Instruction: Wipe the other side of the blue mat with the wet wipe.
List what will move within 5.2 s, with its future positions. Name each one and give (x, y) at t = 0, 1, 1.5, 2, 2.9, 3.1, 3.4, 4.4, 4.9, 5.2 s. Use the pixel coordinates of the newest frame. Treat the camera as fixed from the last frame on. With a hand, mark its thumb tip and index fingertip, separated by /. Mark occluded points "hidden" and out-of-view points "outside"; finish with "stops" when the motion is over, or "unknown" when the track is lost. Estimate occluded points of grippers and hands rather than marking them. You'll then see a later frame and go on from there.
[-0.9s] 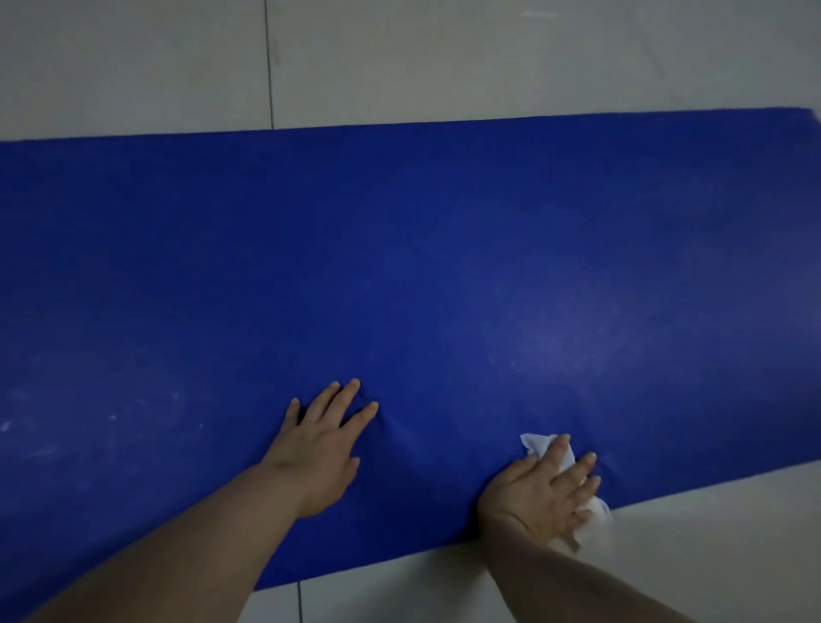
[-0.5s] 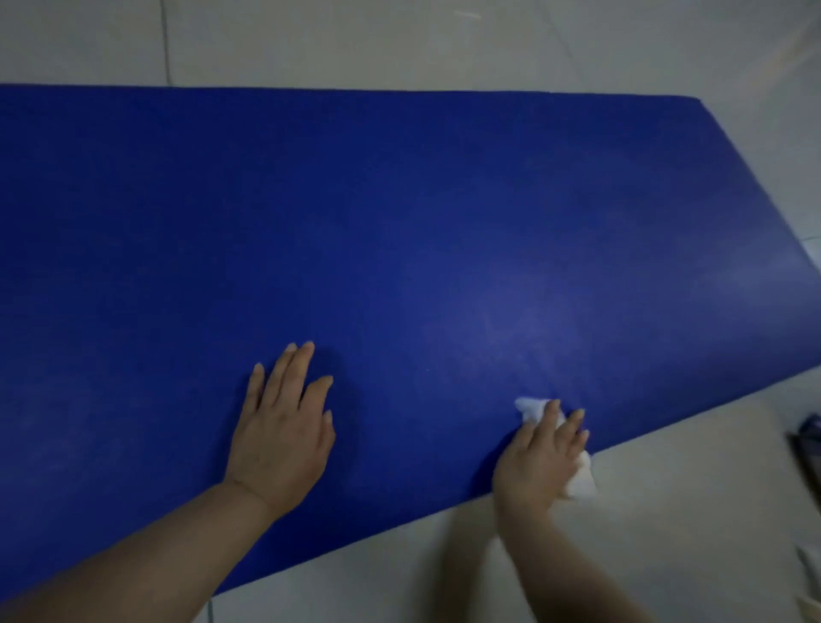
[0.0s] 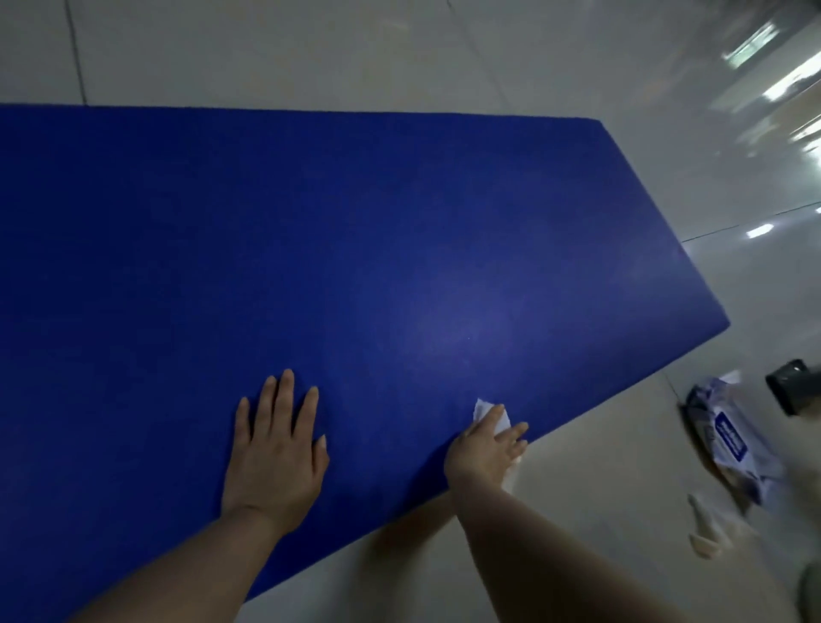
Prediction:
white wet wipe: (496, 430) hidden hidden (605, 417) (535, 421) (526, 418) (570, 391) (620, 367) (606, 363) (639, 354)
left hand: (320, 425)/(299, 402) (311, 420)/(296, 389) (337, 433)/(316, 403) (469, 375)/(437, 341) (473, 373)/(446, 355) (472, 373)/(447, 354) (474, 372)/(447, 353) (551, 333)/(529, 319) (556, 324)/(542, 292) (554, 324)/(541, 293)

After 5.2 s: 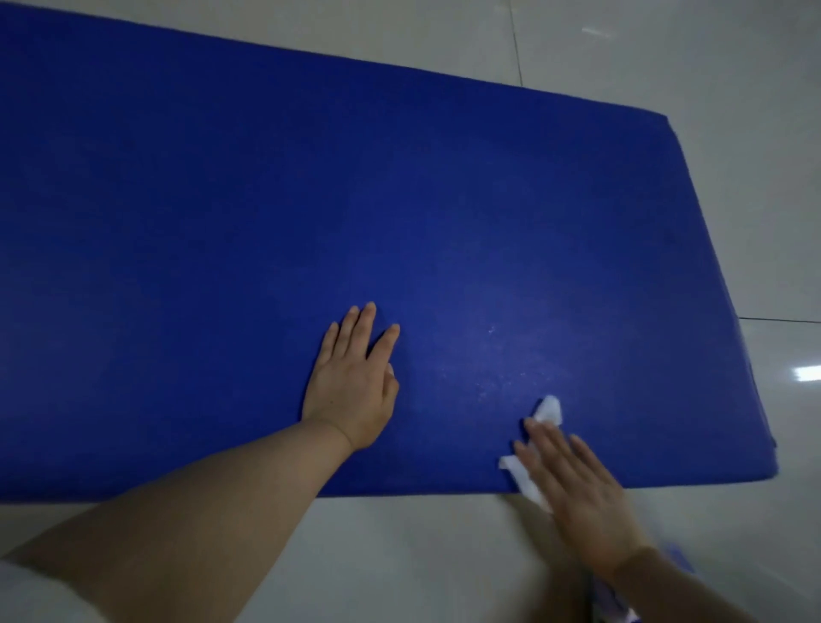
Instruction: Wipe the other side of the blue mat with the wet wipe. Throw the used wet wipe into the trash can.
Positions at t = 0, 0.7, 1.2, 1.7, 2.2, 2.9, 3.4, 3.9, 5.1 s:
white wet wipe: (532, 453) (513, 443) (546, 421) (677, 430) (699, 476) (744, 363) (775, 446) (675, 446) outside
left hand: (388, 357)/(392, 310) (424, 358)/(425, 328) (499, 362)/(504, 319) (489, 372)/(482, 340) (497, 370)/(498, 331) (582, 355)/(573, 328) (581, 352)/(576, 331) (511, 407)/(550, 377) outside
right hand: (556, 472)/(523, 429) (496, 482)/(493, 435) (534, 434)/(538, 395) (656, 456)/(670, 425) (681, 455)/(710, 481) (755, 353)/(744, 365) (769, 452)/(756, 467) (701, 414)/(694, 444) outside

